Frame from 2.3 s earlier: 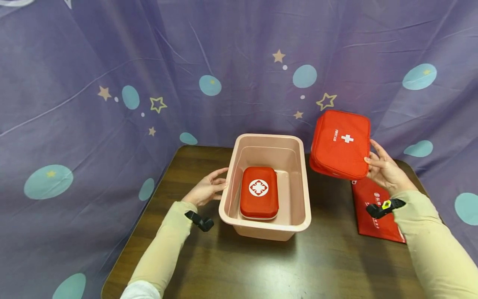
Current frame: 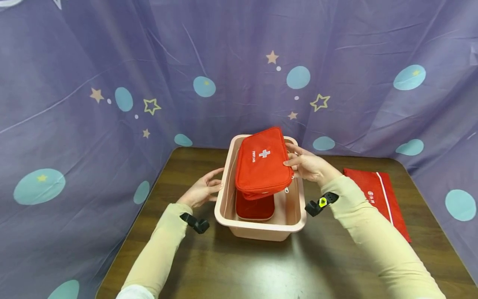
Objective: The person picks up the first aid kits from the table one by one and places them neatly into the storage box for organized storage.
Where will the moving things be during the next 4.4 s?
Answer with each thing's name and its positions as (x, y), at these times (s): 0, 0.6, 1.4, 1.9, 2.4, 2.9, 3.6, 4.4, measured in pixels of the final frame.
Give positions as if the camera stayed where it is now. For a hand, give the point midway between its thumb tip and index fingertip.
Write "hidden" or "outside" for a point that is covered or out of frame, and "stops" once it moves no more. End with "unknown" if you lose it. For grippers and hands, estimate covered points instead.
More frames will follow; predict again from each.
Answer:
red zippered first aid bag with white cross: (263, 162) (254, 171) (249, 178) (248, 180) (250, 181) (253, 183) (253, 184) (259, 190)
right hand: (279, 153) (267, 162) (258, 167) (255, 169) (259, 168) (264, 170) (264, 173) (265, 164)

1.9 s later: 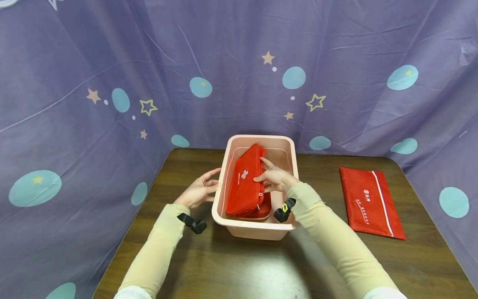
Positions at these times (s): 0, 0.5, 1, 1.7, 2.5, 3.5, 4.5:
red zippered first aid bag with white cross: (246, 179) (248, 180) (250, 183) (250, 183) (257, 190) stops
right hand: (252, 168) (256, 167) (261, 169) (261, 172) (262, 163) (287, 167) (303, 177)

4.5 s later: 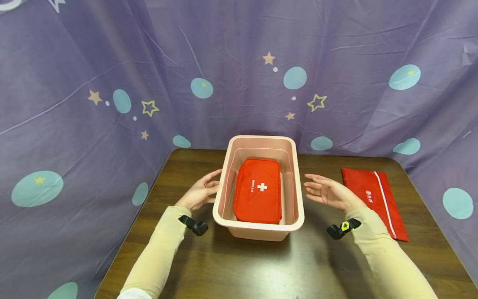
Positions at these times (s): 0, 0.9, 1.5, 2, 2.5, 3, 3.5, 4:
right hand: (304, 177) (337, 183) (359, 193) unknown

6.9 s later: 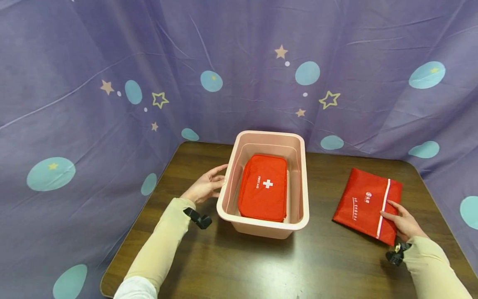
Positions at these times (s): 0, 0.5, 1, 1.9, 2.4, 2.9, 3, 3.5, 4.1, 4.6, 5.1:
flat red pouch with white stripe: (368, 205) (370, 206) (372, 202) (375, 196) (375, 189) (377, 186) (377, 185) (380, 180) (380, 175) (380, 169) (375, 160)

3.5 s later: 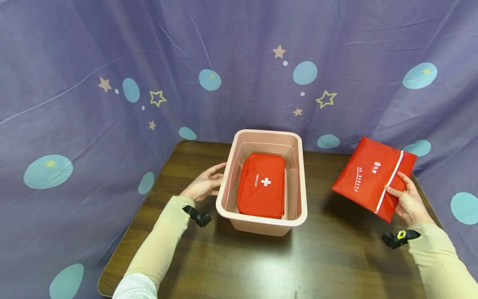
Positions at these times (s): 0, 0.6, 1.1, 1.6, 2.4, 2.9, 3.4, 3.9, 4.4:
flat red pouch with white stripe: (375, 178) (376, 172) (375, 166) (371, 157) (364, 145) (352, 138) (325, 134) (297, 135) (275, 143)
right hand: (386, 179) (388, 173) (389, 167) (385, 158) (379, 145) (366, 139) (339, 132) (310, 132) (286, 139)

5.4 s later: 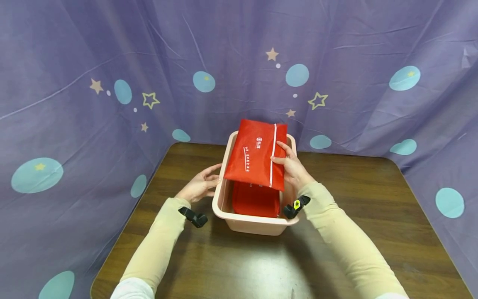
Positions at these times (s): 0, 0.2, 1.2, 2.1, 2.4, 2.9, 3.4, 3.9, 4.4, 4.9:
flat red pouch with white stripe: (258, 154) (256, 156) (255, 167) (256, 172) (256, 175) (255, 176) (255, 178) (254, 179) (253, 180) (256, 184)
right hand: (268, 150) (267, 151) (262, 163) (263, 170) (263, 171) (261, 172) (263, 168) (264, 169) (267, 164) (275, 162)

